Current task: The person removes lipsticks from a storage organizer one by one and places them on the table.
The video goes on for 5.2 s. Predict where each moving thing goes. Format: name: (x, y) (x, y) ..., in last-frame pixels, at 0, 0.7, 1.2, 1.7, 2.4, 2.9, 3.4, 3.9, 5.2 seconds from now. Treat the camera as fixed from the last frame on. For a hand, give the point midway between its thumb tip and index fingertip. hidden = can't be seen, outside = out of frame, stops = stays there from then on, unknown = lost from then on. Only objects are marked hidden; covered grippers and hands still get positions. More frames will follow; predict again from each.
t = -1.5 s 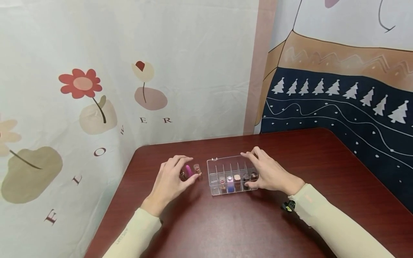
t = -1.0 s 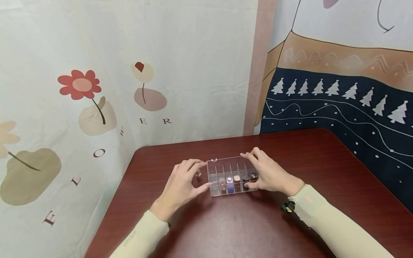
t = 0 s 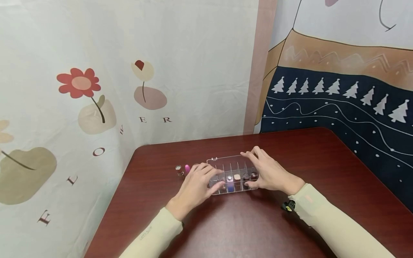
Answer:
clear rose-gold lipstick: (222, 184) (222, 185) (222, 185) (222, 185) (223, 185) (221, 182) (219, 180) (213, 179) (189, 178)
left hand: (217, 179) (217, 181) (217, 182) (217, 181) (216, 180) (213, 177) (209, 175) (202, 173) (177, 175)

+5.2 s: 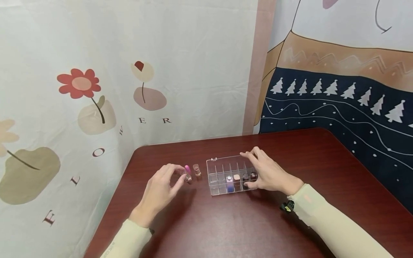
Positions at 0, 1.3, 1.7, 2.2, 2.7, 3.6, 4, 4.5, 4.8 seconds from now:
clear rose-gold lipstick: (188, 178) (173, 176) (171, 175) (170, 172) stops
left hand: (177, 175) (163, 171) (162, 170) (163, 168) (165, 165) (183, 169) (194, 172) (205, 174) (212, 177)

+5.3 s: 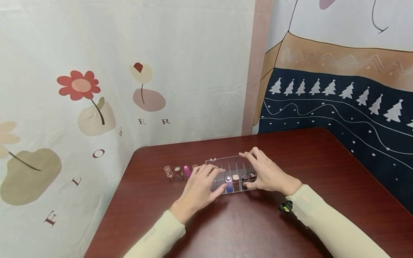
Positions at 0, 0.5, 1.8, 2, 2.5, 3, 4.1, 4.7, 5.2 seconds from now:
pink and blue gradient lipstick: (229, 184) (229, 184) (229, 183) (229, 182) (227, 178) (222, 175) (199, 171) (195, 175) (195, 180)
left hand: (220, 179) (224, 179) (226, 178) (225, 177) (223, 173) (218, 171) (193, 166) (188, 171) (190, 175)

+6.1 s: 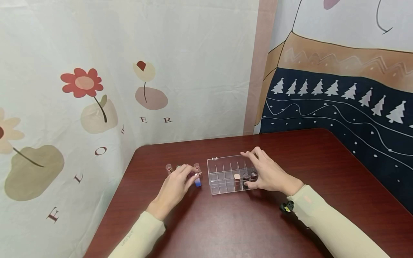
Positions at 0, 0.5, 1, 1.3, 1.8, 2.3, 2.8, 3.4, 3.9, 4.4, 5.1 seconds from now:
left hand: (192, 175) (192, 175) (193, 171) (197, 172) (208, 173) (222, 177) (232, 177) stops

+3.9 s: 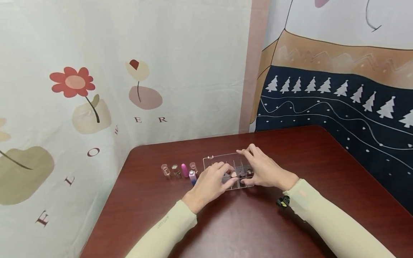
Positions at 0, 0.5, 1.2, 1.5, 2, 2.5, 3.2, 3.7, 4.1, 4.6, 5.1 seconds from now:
brown lipstick with shiny gold top: (234, 178) (234, 179) (232, 176) (231, 173) (225, 169) (219, 166) (210, 165) (203, 165) (196, 164) (190, 164) (184, 166)
left hand: (229, 176) (229, 177) (228, 174) (227, 170) (220, 165) (213, 163) (204, 161) (195, 160) (189, 161) (181, 160) (175, 160)

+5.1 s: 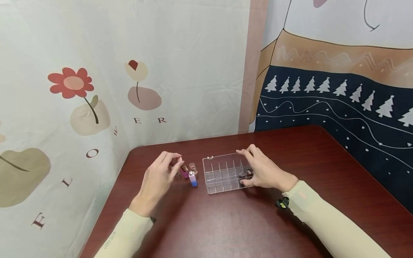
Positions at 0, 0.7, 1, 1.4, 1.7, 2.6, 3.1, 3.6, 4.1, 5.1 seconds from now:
brown lipstick with shiny gold top: (183, 166) (184, 173) (186, 177) (186, 179) (185, 180) (185, 180) (185, 182) (185, 182) (185, 182) hidden
left hand: (175, 161) (176, 168) (178, 171) (179, 174) (179, 175) (178, 174) (178, 172) (180, 167) (185, 166) (204, 165)

